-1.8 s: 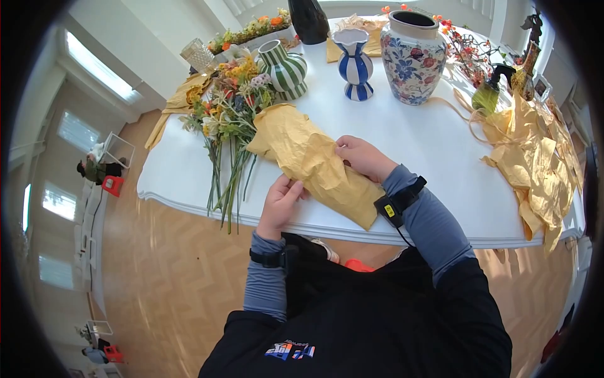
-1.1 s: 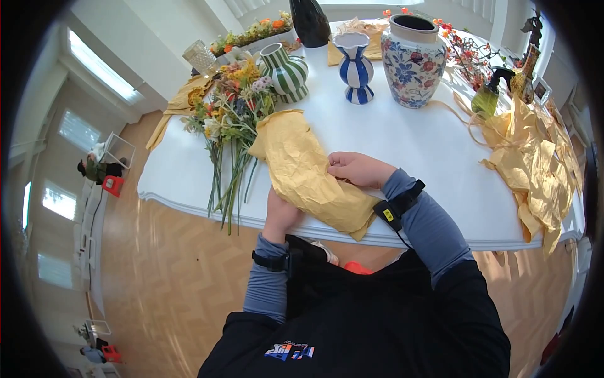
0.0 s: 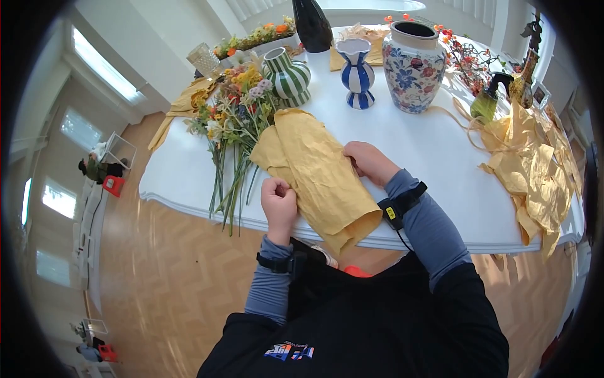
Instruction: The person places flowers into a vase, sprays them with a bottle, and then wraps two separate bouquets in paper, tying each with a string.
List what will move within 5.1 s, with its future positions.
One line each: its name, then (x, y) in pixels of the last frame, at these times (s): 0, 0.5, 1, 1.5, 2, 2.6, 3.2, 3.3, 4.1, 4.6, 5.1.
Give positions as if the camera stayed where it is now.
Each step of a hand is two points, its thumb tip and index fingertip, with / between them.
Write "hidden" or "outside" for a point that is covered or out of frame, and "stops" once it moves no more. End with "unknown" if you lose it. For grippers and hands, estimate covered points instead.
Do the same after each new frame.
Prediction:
yellow wrapping paper sheet: (316, 177) (318, 174) (318, 174) (311, 175) (319, 177) (313, 174) (315, 176) (316, 176) (313, 177) (307, 179) (305, 188)
left hand: (288, 187)/(286, 188) (304, 179)/(295, 190) (297, 182)/(296, 184) (308, 184)/(301, 189) (285, 182)/(286, 197) (258, 202)/(260, 215) (288, 201)/(297, 186) (289, 200)/(298, 188) (284, 192)/(286, 187) (241, 213)/(245, 210) (259, 210)/(257, 210)
right hand: (345, 151)/(340, 157) (344, 158)/(343, 161) (343, 156)/(344, 143) (327, 206)/(328, 191) (344, 147)/(344, 152) (366, 126)/(364, 135) (359, 130)/(358, 138) stops

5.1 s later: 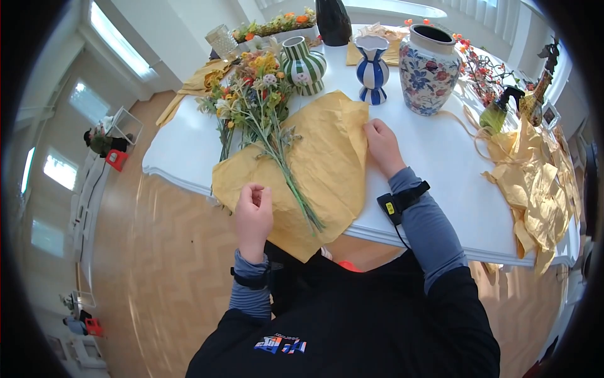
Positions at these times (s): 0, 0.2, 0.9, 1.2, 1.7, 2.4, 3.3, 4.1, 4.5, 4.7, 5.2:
yellow wrapping paper sheet: (310, 175) (310, 172) (305, 173) (301, 175) (301, 175) (313, 174) (328, 173) (326, 175) (331, 186) (351, 184) (521, 165)
bunch of mixed flowers: (267, 132) (268, 132) (256, 129) (235, 124) (164, 109) (231, 107) (228, 109) stops
left hand: (262, 191)/(259, 190) (305, 192)/(291, 194) (279, 191)/(281, 186) (255, 188)/(258, 182) (198, 173)/(198, 163) (223, 162)/(217, 156) (234, 162)/(208, 151) (253, 161)/(234, 146) (304, 177)/(296, 164) (293, 161)/(291, 159) (294, 164)/(296, 167)
right hand: (365, 125)/(364, 132) (364, 126)/(363, 133) (363, 127)/(362, 134) (363, 127)/(363, 134) (363, 127)/(363, 135) (383, 118)/(378, 126) (406, 111)/(400, 117) (384, 111)/(388, 113) (369, 147)/(367, 136) (406, 147)/(403, 130) (579, 210)/(582, 205)

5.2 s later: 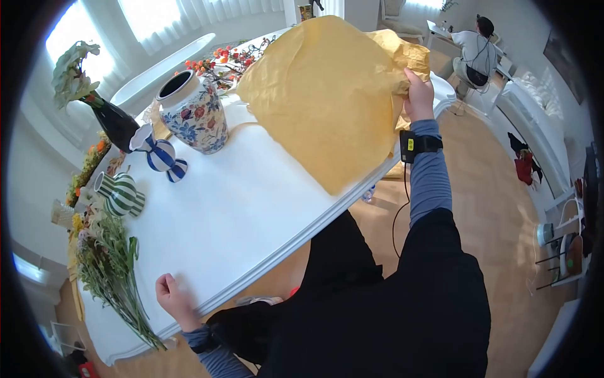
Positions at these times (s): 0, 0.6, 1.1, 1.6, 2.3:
yellow wrapping paper sheet: (326, 99) (359, 100) (369, 91) stops
right hand: (405, 69)/(405, 62) (414, 97)/(438, 96) (353, 144)/(361, 122) (320, 110)/(323, 86) (260, 79)/(274, 67)

